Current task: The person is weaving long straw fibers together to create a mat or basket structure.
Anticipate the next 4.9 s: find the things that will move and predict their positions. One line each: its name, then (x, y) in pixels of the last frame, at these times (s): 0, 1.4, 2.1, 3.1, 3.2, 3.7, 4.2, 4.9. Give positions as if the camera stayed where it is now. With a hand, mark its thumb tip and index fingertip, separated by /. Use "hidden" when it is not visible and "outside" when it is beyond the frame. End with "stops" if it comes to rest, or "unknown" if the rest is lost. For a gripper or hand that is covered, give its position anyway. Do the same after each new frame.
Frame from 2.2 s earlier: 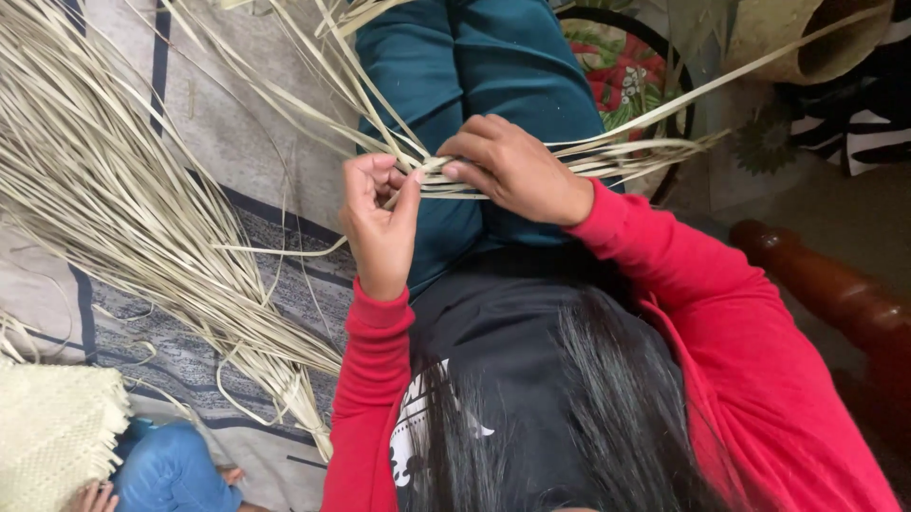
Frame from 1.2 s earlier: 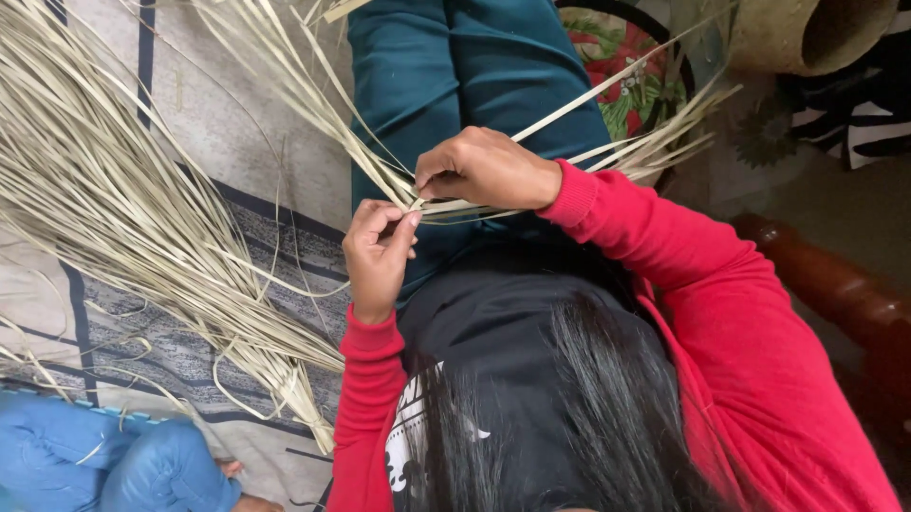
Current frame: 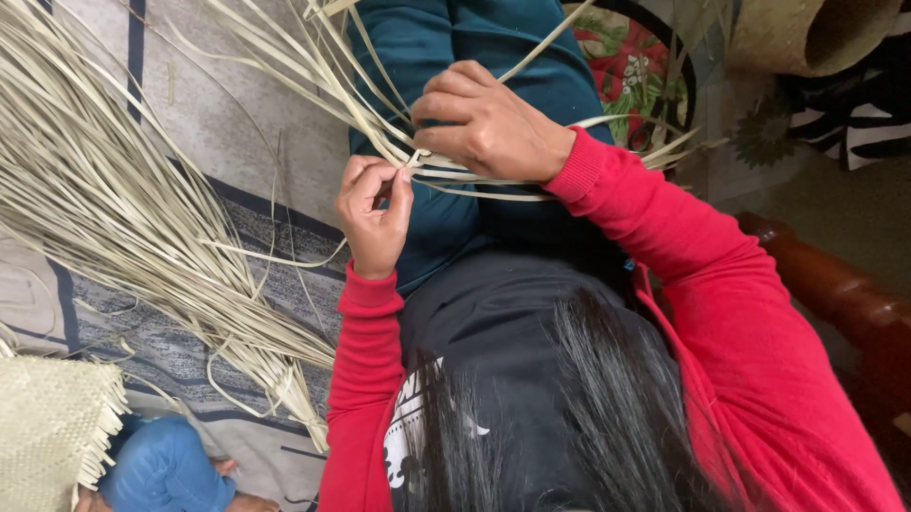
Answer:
partly woven bunch of straw strips: (414, 161) (420, 166) (410, 155) (430, 170) (426, 174) (412, 157) (413, 165) (430, 163)
left hand: (405, 175)/(404, 182) (412, 173)/(417, 164) (423, 175)/(420, 161) (423, 173)/(427, 162) (426, 171)/(429, 162) (426, 175)/(422, 166) (436, 182)/(420, 163) (430, 180)/(431, 155)
right hand: (428, 148)/(422, 139) (425, 185)/(416, 180) (420, 144)/(428, 145) (452, 195)/(442, 186) (439, 195)/(436, 189) (414, 132)/(427, 117) (415, 154)/(428, 144) (446, 164)/(437, 166)

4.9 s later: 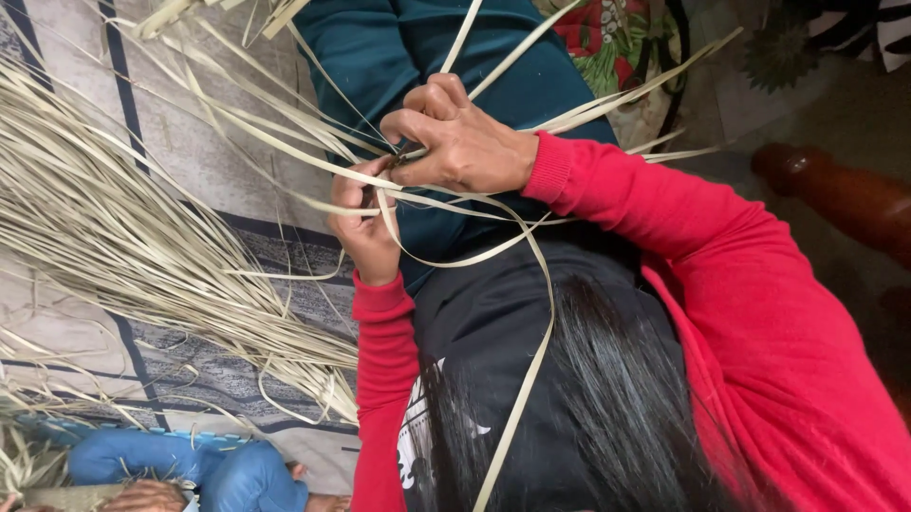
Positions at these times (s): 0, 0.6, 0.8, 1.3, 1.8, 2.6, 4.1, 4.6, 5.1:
partly woven bunch of straw strips: (390, 171) (398, 173) (402, 172) (412, 188) (384, 171) (389, 171) (379, 165) (388, 181) (387, 181)
left hand: (394, 187)/(388, 164) (398, 189)/(395, 176) (401, 191)/(403, 176) (403, 185)/(407, 177) (392, 179)/(380, 165) (388, 165)/(389, 175) (378, 157)/(376, 169) (239, 154)/(255, 130) (373, 195)/(381, 191)
right hand: (406, 169)/(397, 173) (412, 121)/(436, 125) (376, 98)/(386, 106) (332, 159)/(339, 158) (403, 256)/(407, 184) (386, 189)/(393, 173) (385, 155)/(347, 100) (399, 201)/(384, 157) (387, 188)/(389, 179)

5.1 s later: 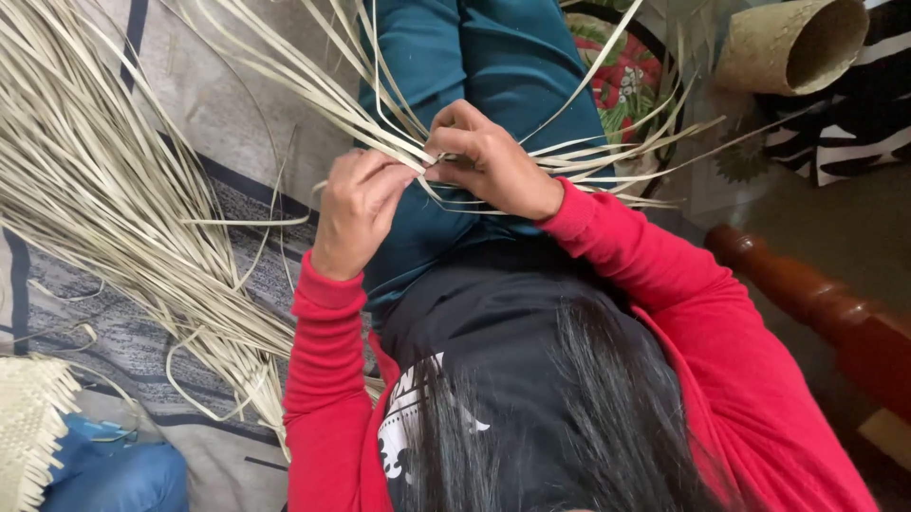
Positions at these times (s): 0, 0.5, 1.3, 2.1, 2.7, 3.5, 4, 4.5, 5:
partly woven bunch of straw strips: (430, 162) (430, 161) (436, 164) (420, 158) (421, 162) (403, 186) (433, 136) (424, 128) (417, 145)
left hand: (412, 172)/(421, 171) (414, 167)/(414, 157) (382, 176)/(396, 161) (417, 157)/(405, 145) (415, 159)/(410, 152) (387, 139)/(279, 77) (200, 63)/(106, 35) (224, 58)/(176, 57) (407, 142)/(418, 119)
right hand: (426, 169)/(433, 161) (434, 161)/(445, 146) (482, 151)/(463, 141) (448, 167)/(430, 132) (446, 174)/(426, 131) (433, 189)/(416, 146) (542, 162)/(532, 114) (543, 197)/(518, 149) (514, 182)/(505, 148)

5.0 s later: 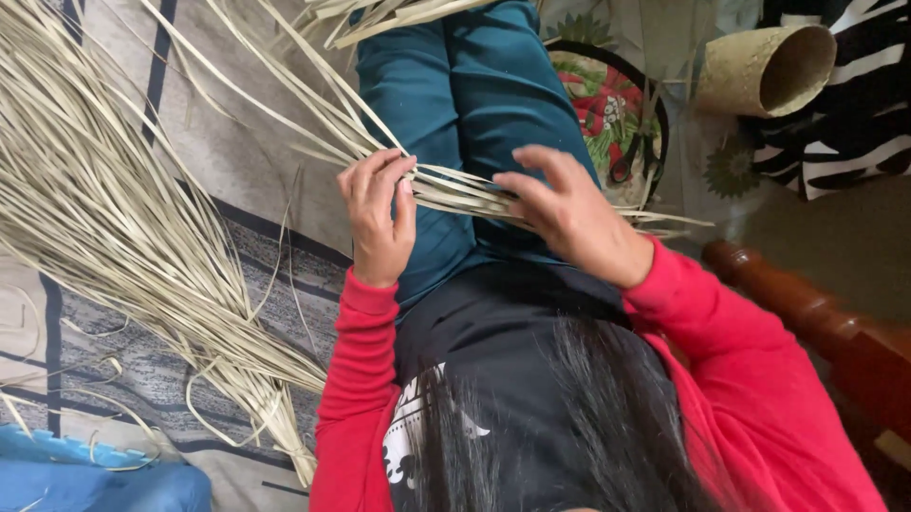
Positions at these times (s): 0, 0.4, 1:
left hand: (406, 177)/(416, 156) (412, 184)/(425, 166) (424, 199)/(432, 164)
right hand: (505, 212)/(495, 181) (451, 190)/(452, 188) (680, 2)/outside

